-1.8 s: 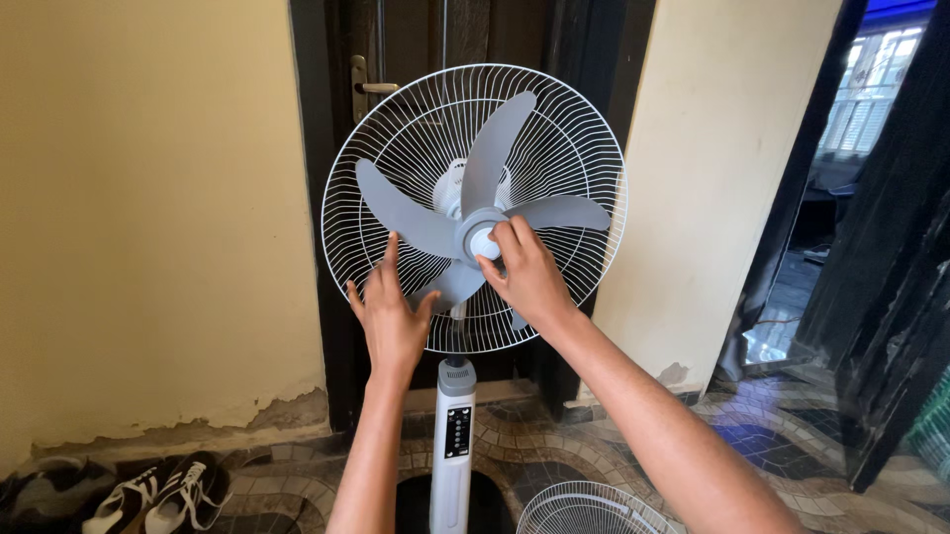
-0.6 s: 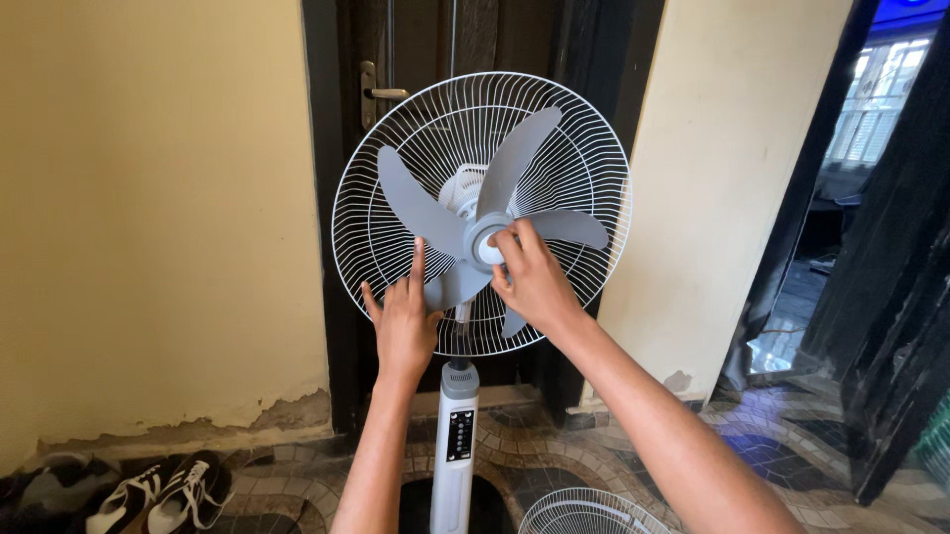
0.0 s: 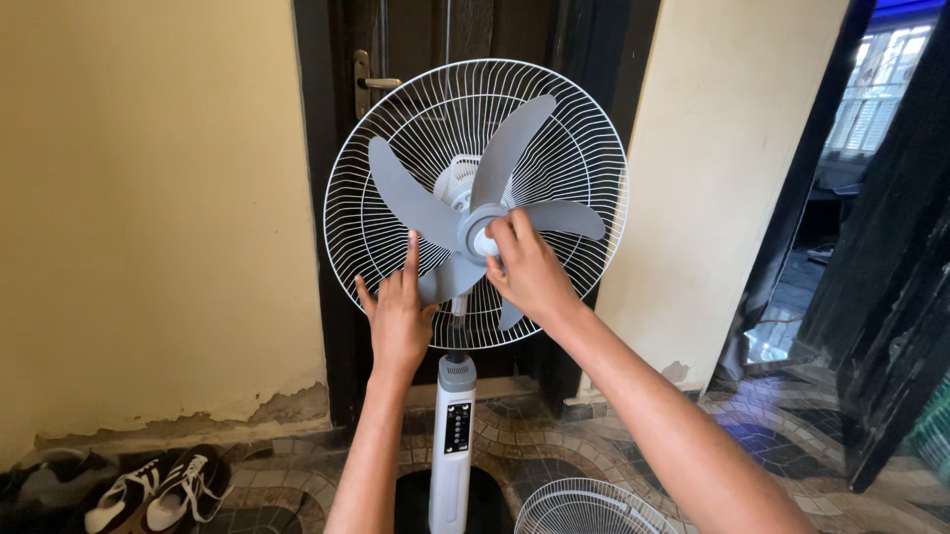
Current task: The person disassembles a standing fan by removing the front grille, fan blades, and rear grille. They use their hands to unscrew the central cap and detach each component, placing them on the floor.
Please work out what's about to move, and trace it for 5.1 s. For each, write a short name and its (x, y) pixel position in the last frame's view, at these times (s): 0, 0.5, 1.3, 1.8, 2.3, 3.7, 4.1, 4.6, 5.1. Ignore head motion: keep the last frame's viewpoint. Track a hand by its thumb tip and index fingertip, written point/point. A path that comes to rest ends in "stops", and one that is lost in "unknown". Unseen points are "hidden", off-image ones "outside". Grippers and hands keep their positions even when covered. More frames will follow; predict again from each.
left hand: (432, 311)/(410, 236) (431, 314)/(409, 237) (429, 314)/(411, 236) (445, 314)/(405, 239) (499, 347)/(446, 277) (443, 307)/(432, 281) (438, 305)/(431, 277) (435, 304)/(430, 276) (436, 312)/(428, 265)
right hand: (487, 258)/(493, 232) (501, 268)/(479, 242) (497, 262)/(495, 235) (485, 259)/(493, 235) (464, 247)/(499, 234) (472, 259)/(484, 232) (478, 242)/(501, 227) (486, 255)/(498, 232) (485, 264)/(495, 237)

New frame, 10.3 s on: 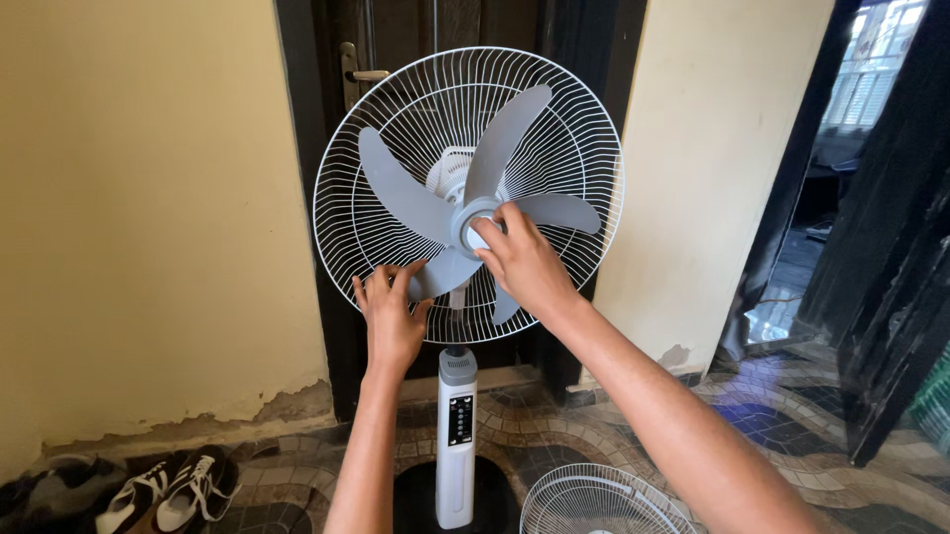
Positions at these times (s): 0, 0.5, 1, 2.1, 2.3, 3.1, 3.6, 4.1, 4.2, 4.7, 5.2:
white round fan cap: (479, 233) (481, 231) (481, 232) (481, 234) (482, 234) (483, 237) (500, 280) (523, 384) (520, 398) (500, 437) outside
left hand: (429, 306)/(421, 260) (429, 305)/(421, 260) (430, 306)/(421, 261) (430, 305)/(422, 260) (429, 306)/(421, 261) (430, 305)/(424, 263) (445, 315)/(418, 257) (455, 393)/(461, 370) (471, 415)/(481, 395) (452, 461)/(436, 446) (426, 506)/(412, 487)
right hand: (479, 255)/(479, 224) (474, 239)/(503, 236) (480, 249)/(493, 228) (471, 247)/(486, 225) (487, 251)/(495, 224) (488, 255)/(494, 234) (498, 297)/(510, 270) (535, 394)/(518, 371) (534, 407)/(514, 385) (512, 441)/(505, 429) outside/(488, 528)

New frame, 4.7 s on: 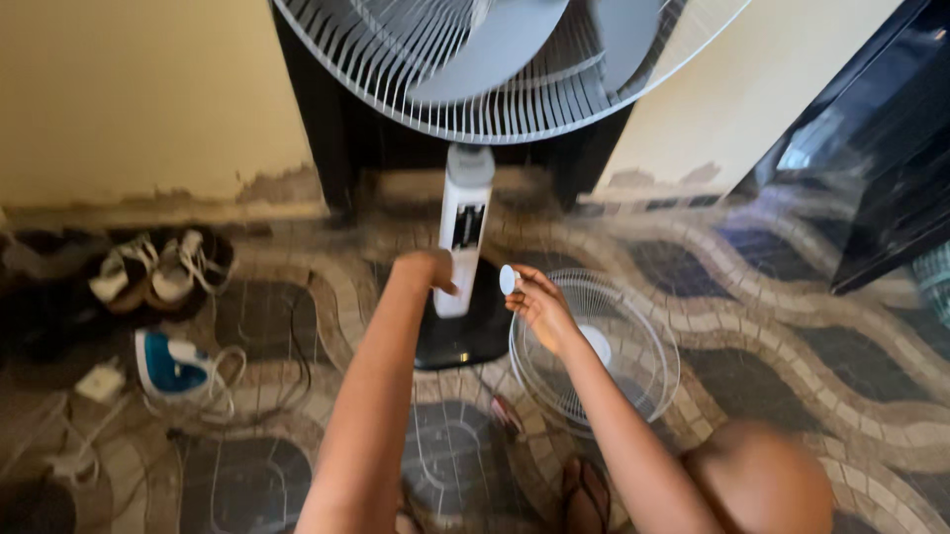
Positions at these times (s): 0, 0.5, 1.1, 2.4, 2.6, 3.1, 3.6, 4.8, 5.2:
white round fan cap: (509, 279) (484, 361) (476, 360) hidden hidden hidden hidden hidden hidden
grey five-blade fan propeller: (542, 22) (542, 22) (542, 22) outside outside outside outside outside outside
left hand: (454, 297)/(437, 281) (425, 335)/(411, 316) (441, 338)/(432, 324) (501, 40)/(470, 16) (509, 19)/(456, 14) (514, 22)/outside (500, 2)/outside (528, 50)/outside (531, 47)/outside
right hand: (522, 283)/(515, 270) (486, 370)/(482, 353) (480, 367)/(478, 348) outside outside outside (618, 46)/(617, 26) outside outside

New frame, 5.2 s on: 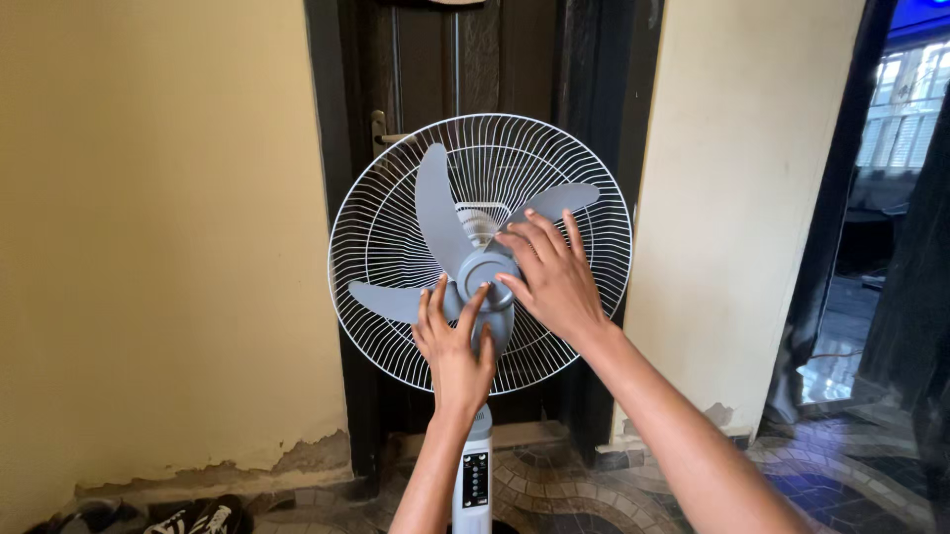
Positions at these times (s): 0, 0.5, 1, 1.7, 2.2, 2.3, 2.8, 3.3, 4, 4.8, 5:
left hand: (486, 332)/(485, 287) (489, 334)/(488, 285) (492, 339)/(487, 285) (471, 316)/(454, 311) (481, 305)/(465, 308) (481, 303)/(464, 311) (480, 299)/(469, 305) (478, 292)/(463, 304) (470, 298)/(437, 271) (472, 299)/(450, 273) (474, 298)/(450, 273)
right hand: (498, 275)/(505, 235) (497, 284)/(515, 258) (501, 284)/(509, 270) (500, 286)/(500, 274) (493, 299)/(488, 291) (495, 299)/(489, 290) (493, 298)/(489, 282) (483, 301)/(488, 299) (490, 296)/(495, 273) (486, 301)/(486, 288) (487, 300)/(483, 293)

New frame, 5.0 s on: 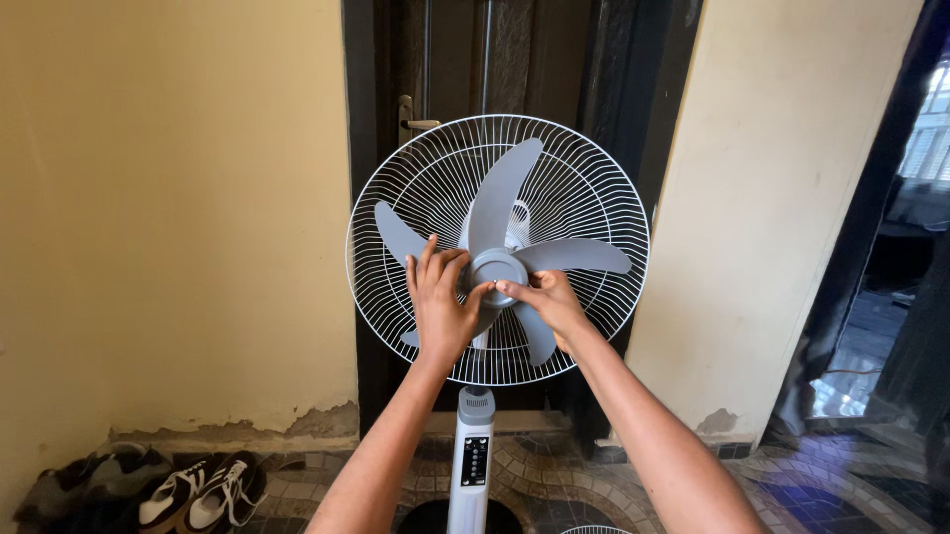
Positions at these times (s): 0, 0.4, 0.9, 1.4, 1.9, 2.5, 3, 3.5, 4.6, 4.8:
grey five-blade fan propeller: (496, 277) (498, 279) (502, 321) (516, 411) (505, 426) (512, 459) (520, 508) (520, 531) (559, 505) (577, 527)
left hand: (488, 283)/(467, 257) (489, 287)/(468, 260) (483, 324)/(472, 291) (487, 426)/(486, 384) (451, 434)/(488, 447) (475, 466)/(505, 468) outside/(491, 513) outside/(489, 522) outside/(548, 516) outside/(542, 529)
right hand: (501, 286)/(498, 279) (500, 286)/(500, 280) (515, 335)/(509, 316) (531, 421)/(521, 413) (524, 449)/(525, 426) (542, 489)/(529, 459) (589, 515)/(565, 459) (574, 522)/(563, 480) outside/(580, 522) outside

